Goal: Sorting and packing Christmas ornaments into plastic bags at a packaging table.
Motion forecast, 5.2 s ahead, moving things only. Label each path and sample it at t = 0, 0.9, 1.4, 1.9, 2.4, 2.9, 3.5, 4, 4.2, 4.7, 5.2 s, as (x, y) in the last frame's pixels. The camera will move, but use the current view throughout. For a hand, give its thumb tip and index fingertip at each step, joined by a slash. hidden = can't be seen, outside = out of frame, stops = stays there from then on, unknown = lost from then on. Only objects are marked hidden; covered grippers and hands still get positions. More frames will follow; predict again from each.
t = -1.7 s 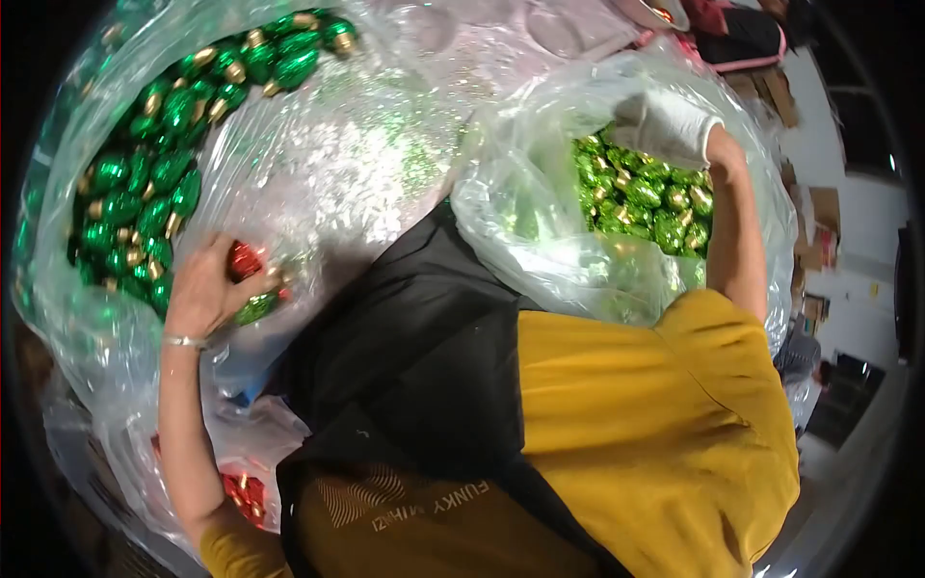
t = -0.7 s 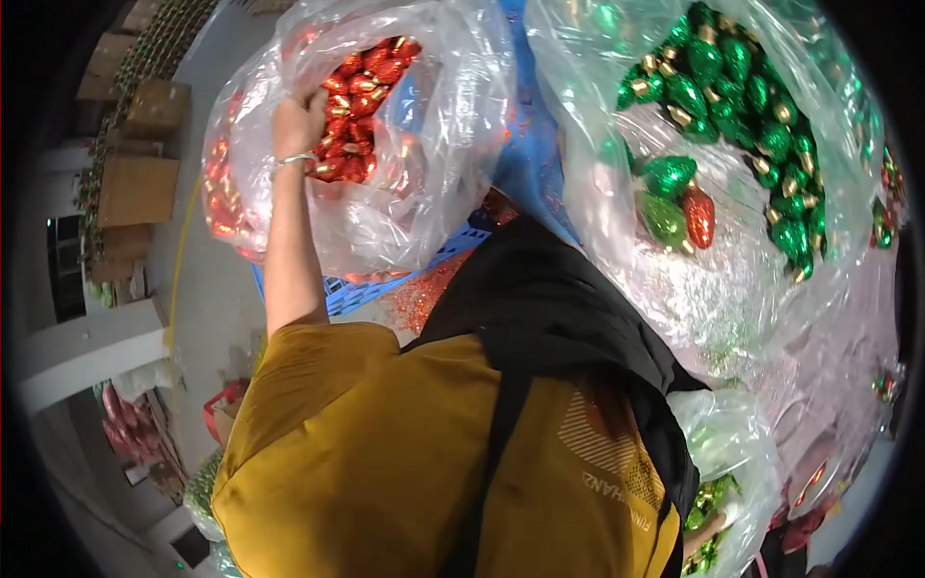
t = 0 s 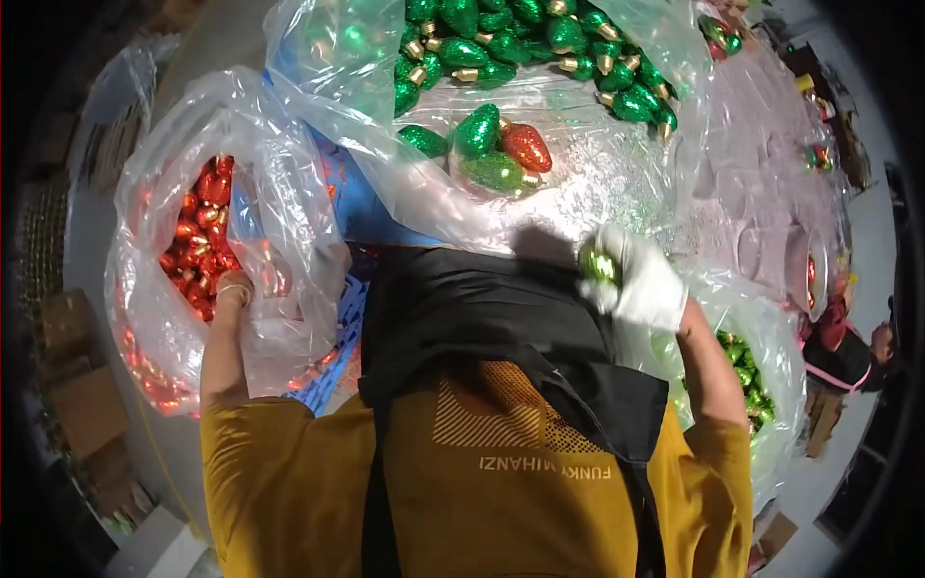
red glitter bulb ornament: hidden (540, 163) (503, 186) (499, 185) (500, 191) (503, 183) (482, 190) (498, 185) (509, 177) (511, 172) (499, 179)
lime green glitter bulb ornament: (598, 264) (589, 223) (586, 210) (531, 108) (484, 142) (507, 117) (456, 143) (460, 141) (470, 132) (469, 128) (481, 126)
dark green glitter bulb ornament: hidden hidden hidden hidden hidden hidden hidden hidden hidden (515, 76) (523, 171)
left hand: (248, 276)/(243, 273) (517, 169)/(557, 141) (494, 212)/(536, 190) (470, 212)/(490, 187) (481, 216)/(492, 188) (481, 212)/(492, 183) (481, 215)/(483, 181) (478, 214)/(471, 170) (487, 214)/(487, 168) (496, 204)/(496, 157) (494, 200)/(492, 163)
right hand: (592, 294)/(592, 264) (584, 239)/(573, 197) (574, 230)/(566, 193) (536, 123)/(547, 90) (498, 124)/(515, 114) (514, 125)/(527, 110) (468, 161)/(454, 148) (485, 114)/(473, 100) (509, 19)/(536, 15) (558, 92)/(551, 49) (544, 185)/(531, 126)

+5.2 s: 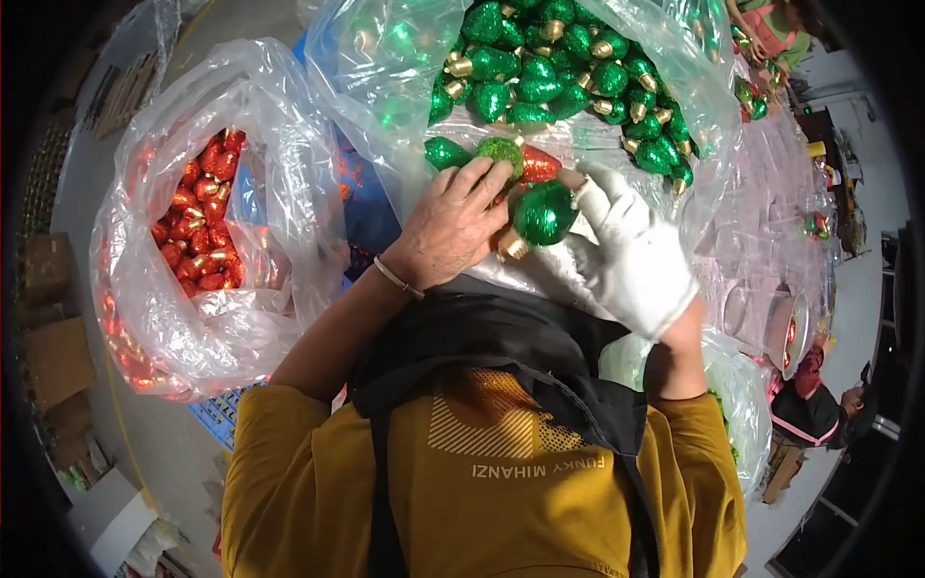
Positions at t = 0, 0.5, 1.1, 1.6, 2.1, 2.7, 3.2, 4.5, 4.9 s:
clear plastic tub: (520, 194) (520, 194) (520, 194) (520, 194) (541, 156) (706, 267) (762, 144) hidden (764, 162)
red glitter bulb ornament: (509, 214) (533, 205) (534, 205) (532, 184) (532, 167) (683, 239) (772, 130) hidden hidden
lime green glitter bulb ornament: (500, 158) (500, 152) (504, 152) (511, 138) (522, 123) (709, 200) hidden hidden hidden
dark green glitter bulb ornament: (541, 215) (580, 149) (556, 150) (544, 132) (559, 130) (725, 233) (785, 126) hidden hidden
clear plastic tub: hidden hidden hidden hidden hidden (761, 250) hidden (608, 258) (568, 212)
left hand: (501, 234)/(506, 197) (512, 230)/(513, 191) (515, 229)/(522, 185) (514, 224)/(527, 168) (505, 192)/(514, 153) (561, 228)/(586, 187) (416, 188)/(423, 168) (212, 252)/(205, 253) (308, 90)/(304, 77)
right hand: (560, 234)/(559, 173) (554, 176)/(575, 144) (550, 179)/(570, 131) (559, 161)/(570, 149) (563, 176)/(568, 172) (697, 285)/(704, 270) (772, 144)/(773, 139) (620, 258)/(615, 213) (586, 256)/(585, 233)

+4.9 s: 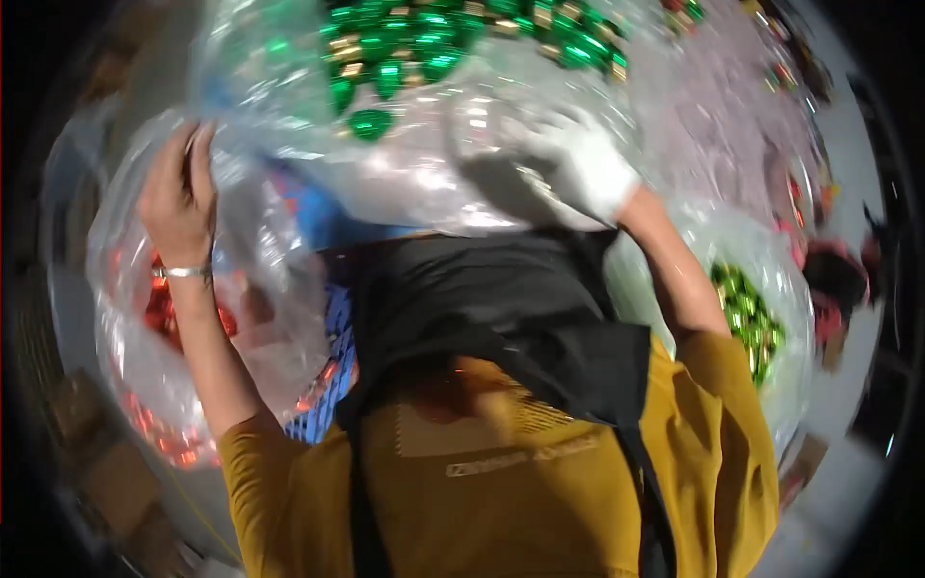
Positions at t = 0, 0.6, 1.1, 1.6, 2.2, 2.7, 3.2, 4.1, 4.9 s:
clear plastic tub: (491, 133) (481, 127) (481, 127) (481, 127) (462, 119) (457, 121) (467, 122) (470, 132) (456, 133)
red glitter bulb ornament: hidden (292, 110) (531, 55) (467, 108) (467, 108) (467, 108) (467, 108) hidden hidden
dark green glitter bulb ornament: (369, 124) (366, 125) outside (499, 67) (485, 40) hidden hidden hidden hidden
lime green glitter bulb ornament: hidden hidden (755, 184) (510, 94) (449, 117) (449, 117) (449, 117) hidden hidden
dark green glitter bulb ornament: hidden hidden hidden hidden hidden (490, 39) (484, 91) (481, 132) (515, 154)
left hand: (203, 142)/(196, 133) (373, 140)/(359, 109) outside (474, 67)/(466, 58) (456, 154)/(456, 122) (445, 158)/(446, 120) (444, 140)/(451, 102) (453, 145)/(451, 128) (446, 134)/(453, 108)
right hand: (528, 167)/(516, 145) (704, 266)/(709, 264) (735, 204)/(753, 193) (516, 120)/(525, 80) (523, 47)/(532, 37) (501, 51)/outside (500, 104)/(469, 67) (476, 129)/(463, 115) (458, 139)/(446, 126)

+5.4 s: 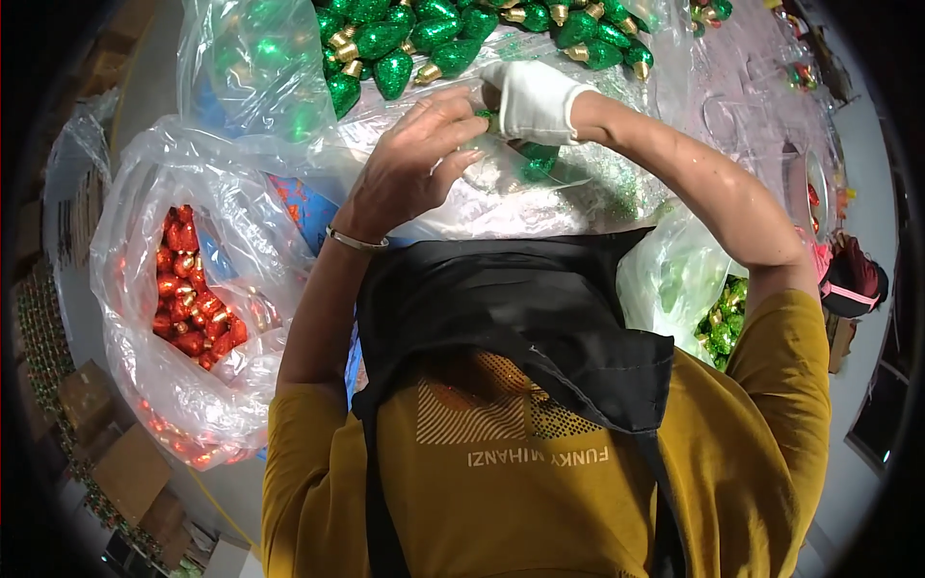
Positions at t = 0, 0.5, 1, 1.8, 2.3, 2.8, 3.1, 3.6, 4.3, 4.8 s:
clear plastic tub: (488, 133) (495, 157) (500, 175) stops
lime green glitter bulb ornament: (488, 123) (480, 179) (480, 179) (480, 179) (480, 179) hidden hidden hidden hidden hidden
dark green glitter bulb ornament: (536, 160) (541, 176) (509, 167) (509, 167) (509, 167) hidden hidden hidden hidden hidden
red glitter bulb ornament: hidden hidden hidden hidden (505, 95) (487, 188) (501, 194) (534, 189) (536, 191) (547, 186)
lime green glitter bulb ornament: hidden hidden hidden hidden (600, 110) (546, 134) (485, 120) (522, 131) (526, 151) (526, 151)
dark green glitter bulb ornament: hidden hidden hidden hidden hidden hidden hidden hidden (581, 25) (499, 120)
left hand: (471, 153)/(481, 124) (458, 162)/(462, 152) (199, 304)/(194, 297) (224, 331)/(221, 322) (528, 144)/(518, 80) (512, 207)/(506, 186) (488, 225)/(497, 197) (508, 222)/(516, 209) (499, 219)/(521, 203) (506, 218)/(529, 202)
right hand: (503, 140)/(469, 110) (521, 177)/(501, 166) (740, 284)/(745, 285) (721, 299)/(729, 295) (592, 123)/(608, 108) (634, 102)/(575, 82) (503, 152)/(497, 94) (531, 154)/(539, 133) (577, 38)/(585, 7) (510, 154)/(491, 105)

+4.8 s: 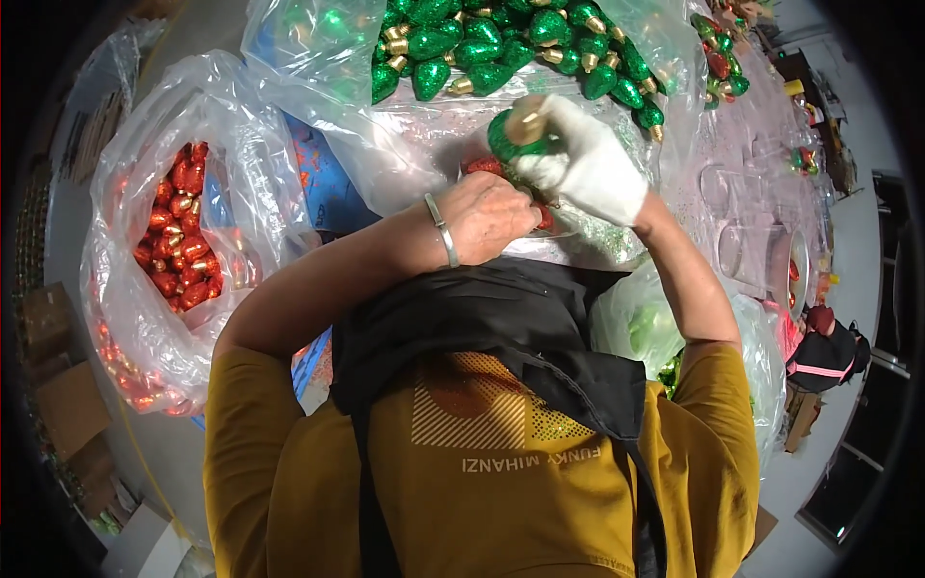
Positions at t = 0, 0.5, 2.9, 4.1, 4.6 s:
red glitter bulb ornament: (541, 217) (542, 218) (499, 209) stops
dark green glitter bulb ornament: (517, 133) (470, 175) stops
red glitter bulb ornament: hidden hidden hidden (514, 163) (506, 145)
left hand: (501, 224)/(525, 213) (497, 234)/(523, 218) (192, 254)/(189, 235) (512, 168)/(534, 132) (498, 155)/(499, 122)
right hand: (520, 162)/(514, 116) (522, 151)/(533, 147) (687, 336)/(691, 316) (567, 171)/(595, 119) (548, 168)/(558, 113)

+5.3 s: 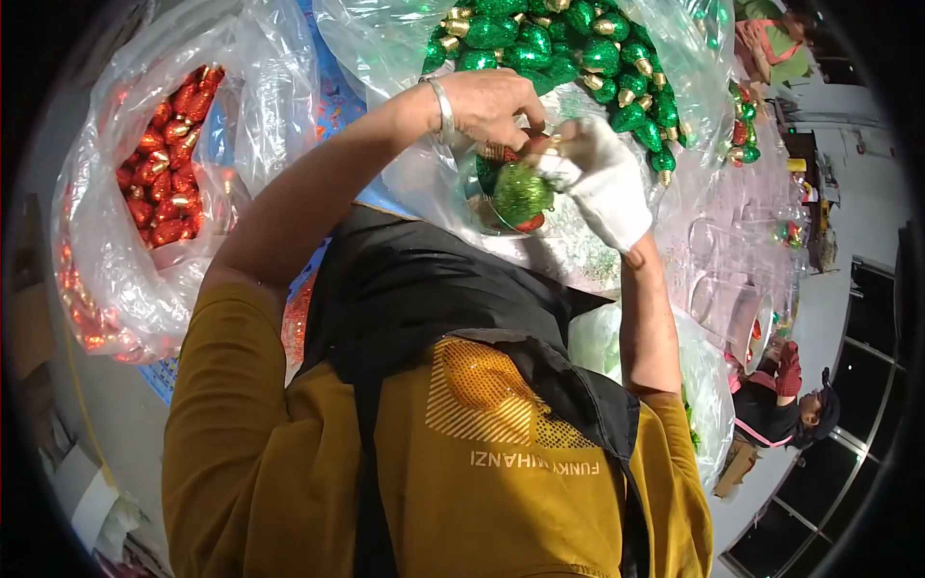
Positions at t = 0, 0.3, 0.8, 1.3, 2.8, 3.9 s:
clear plastic tub: (513, 191) (513, 191) (513, 191) (513, 191) (492, 169) (708, 169)
red glitter bulb ornament: (517, 147) (526, 146) (551, 140) (559, 139) hidden (744, 171)
lime green glitter bulb ornament: (522, 191) (517, 179) (519, 164) (524, 170) hidden hidden
dark green glitter bulb ornament: hidden hidden hidden (632, 122) (544, 168) (731, 175)
left hand: (520, 146)/(532, 128) (516, 141)/(532, 131) (527, 134)/(529, 115) (516, 174)/(551, 145) (532, 194)/(575, 155) (358, 82)/(364, 61)
right hand: (538, 154)/(547, 136) (525, 165)/(544, 146) (557, 195)/(570, 180) (628, 117)/(644, 118) (549, 206)/(563, 180) (732, 184)/(733, 184)

